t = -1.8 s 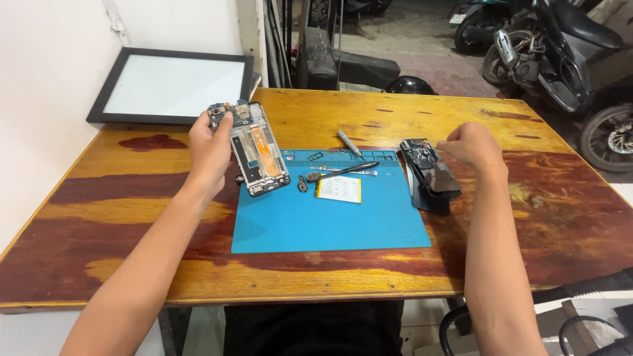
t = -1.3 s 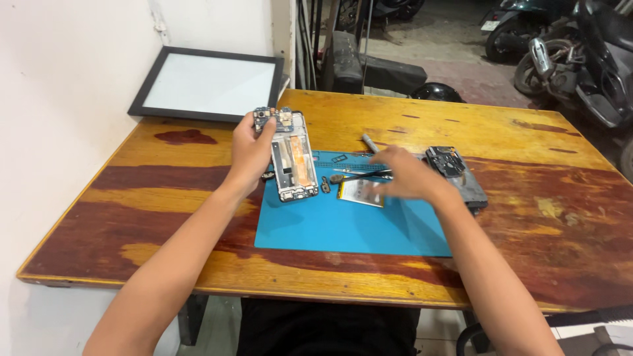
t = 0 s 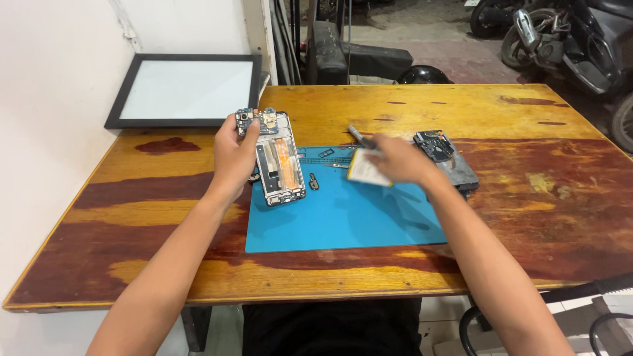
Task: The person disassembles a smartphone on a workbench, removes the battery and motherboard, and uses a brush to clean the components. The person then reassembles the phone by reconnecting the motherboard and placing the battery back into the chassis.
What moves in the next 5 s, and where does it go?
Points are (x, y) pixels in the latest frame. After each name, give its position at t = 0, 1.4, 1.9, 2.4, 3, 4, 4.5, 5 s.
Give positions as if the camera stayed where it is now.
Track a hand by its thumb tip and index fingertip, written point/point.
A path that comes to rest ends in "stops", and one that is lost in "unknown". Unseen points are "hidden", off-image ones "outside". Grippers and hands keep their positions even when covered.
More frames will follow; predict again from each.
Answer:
phone chassis with orange flex cable: (277, 159) (288, 168) (301, 169) (301, 172) (327, 135) (295, 148) (298, 152) (304, 155)
blue phone motherboard: (256, 122) (271, 130) (283, 133) (271, 129) (286, 176) (290, 188) (290, 188) hidden
white battery with yellow edges: (370, 168) (442, 157) stops
black-handled cleaning brush: hidden (335, 182) (375, 201) stops
left hand: (257, 122)/(260, 119) (273, 131)/(277, 126) (287, 136)/(280, 125) (269, 126)/(275, 128) (289, 170)/(288, 179) (299, 147)/(296, 139) (294, 159)/(291, 137) (303, 162)/(301, 142)
right hand: (366, 159)/(372, 147) (349, 192)/(349, 182) (305, 193)/(320, 190) (311, 190)/(320, 192) (338, 154)/(343, 153) (303, 193)/(303, 177) (326, 170)/(329, 158) (331, 167)/(334, 165)

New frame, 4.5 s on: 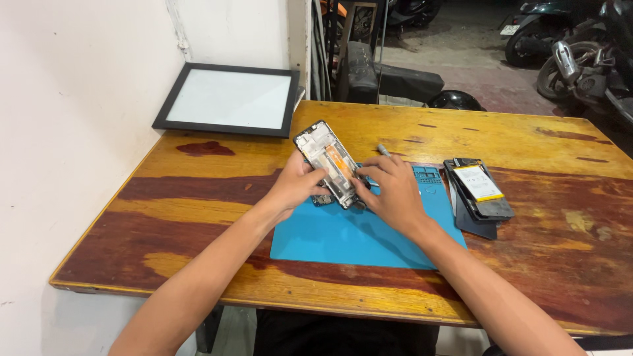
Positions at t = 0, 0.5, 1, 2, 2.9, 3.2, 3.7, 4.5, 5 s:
left hand: (325, 171)/(323, 149) (334, 174)/(332, 155) (343, 176)/(336, 159) (347, 182)/(347, 174) (346, 178)/(347, 166) (345, 176)/(346, 156) (342, 173)/(343, 154) (341, 167)/(339, 151) (348, 174)/(347, 155)
right hand: (356, 184)/(360, 173) (361, 182)/(364, 180) (352, 190)/(359, 185) (352, 184)/(360, 180) (355, 185)/(360, 180) (354, 185)/(359, 177) (353, 187)/(351, 176) (369, 170)/(363, 161) (382, 157)/(377, 161)

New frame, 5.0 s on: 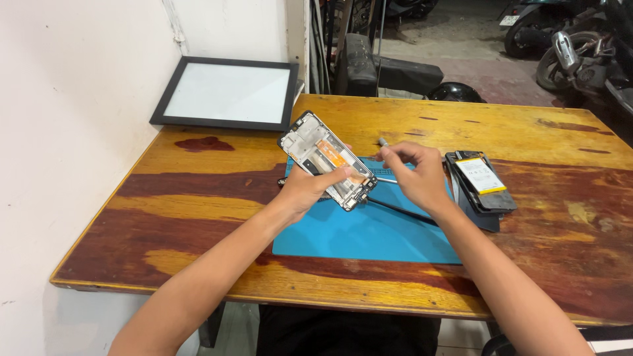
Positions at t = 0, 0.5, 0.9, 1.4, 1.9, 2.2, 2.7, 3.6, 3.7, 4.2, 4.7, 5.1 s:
phone chassis with orange flex cable: (327, 160) (321, 156) (321, 155) (321, 156) (322, 157) (325, 160) (340, 174) stops
left hand: (349, 169)/(347, 149) (346, 168)/(345, 159) (342, 160)/(343, 155) (342, 163)/(343, 157) (343, 161)/(339, 155) (347, 168)/(342, 158) (353, 179)/(355, 169) (354, 183)/(358, 181) (356, 190)/(360, 182) (353, 186)/(357, 180) stops
right hand: (383, 151)/(378, 155) (358, 176)/(361, 184) (361, 178)/(357, 184) (363, 173)/(360, 187) (357, 178)/(359, 191) (361, 173)/(363, 157) (359, 169)/(363, 159) (359, 173)/(363, 163) (360, 171)/(363, 165) (361, 175)/(367, 174) (358, 179)/(363, 173) (357, 185)/(360, 179)

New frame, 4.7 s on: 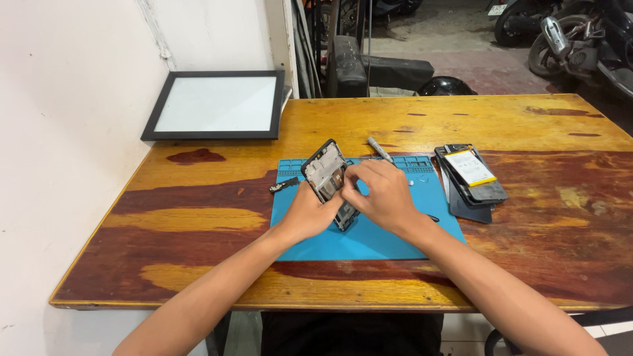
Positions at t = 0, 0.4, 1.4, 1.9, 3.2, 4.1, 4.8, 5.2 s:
phone chassis with orange flex cable: (331, 184) (327, 183) (322, 180) (312, 164) (318, 169) (322, 179) (326, 188) (326, 188)
thin metal pry tool: (373, 179) (373, 179) (373, 179) (373, 179) (364, 181) (367, 168) (377, 154) (370, 166)
left hand: (345, 189)/(348, 185) (341, 187)/(345, 182) (333, 171)/(335, 175) (317, 154)/(319, 155) (321, 157)/(326, 154) (328, 168)/(327, 166) (333, 176)/(331, 173) (334, 177)/(332, 174)
right hand: (345, 182)/(349, 176) (344, 188)/(347, 182) (340, 184)/(338, 175) (383, 170)/(378, 163) (373, 179)/(370, 171) (375, 152)/(375, 146) (378, 146)/(375, 152) (361, 164)/(363, 163)

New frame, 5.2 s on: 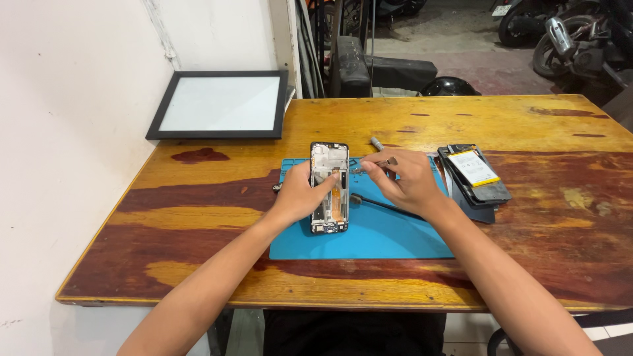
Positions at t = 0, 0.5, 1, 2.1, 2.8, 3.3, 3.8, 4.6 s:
phone chassis with orange flex cable: (329, 188) (330, 188) (331, 188) (315, 170) stops
thin metal pry tool: (374, 166) (367, 170) (364, 172) (338, 182) (335, 176) (334, 177) (347, 173) (345, 169)
left hand: (337, 177)/(335, 174) (339, 177)/(337, 173) (339, 178)/(337, 173) (318, 155)/(320, 153) (313, 151)/(316, 147) stops
right hand: (365, 164)/(367, 163) (361, 170)/(364, 165) (358, 175)/(361, 167) (348, 191)/(335, 175) (341, 187)/(332, 168) (340, 187)/(334, 171) (348, 178)/(342, 165) (352, 175)/(342, 161)

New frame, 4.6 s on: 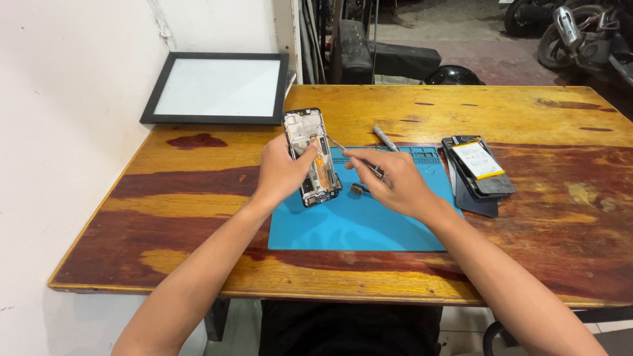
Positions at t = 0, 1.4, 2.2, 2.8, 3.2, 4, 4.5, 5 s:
thin metal pry tool: (357, 158) (337, 164) (347, 161) (349, 162) (341, 162) (349, 159) (338, 156) (356, 154)
right hand: (355, 165)/(345, 150) (339, 179)/(334, 155) (343, 171)/(335, 148) (346, 170)/(337, 146) (343, 176)/(336, 151) (346, 168)/(338, 145) (346, 175)/(337, 149) (354, 161)/(340, 140)

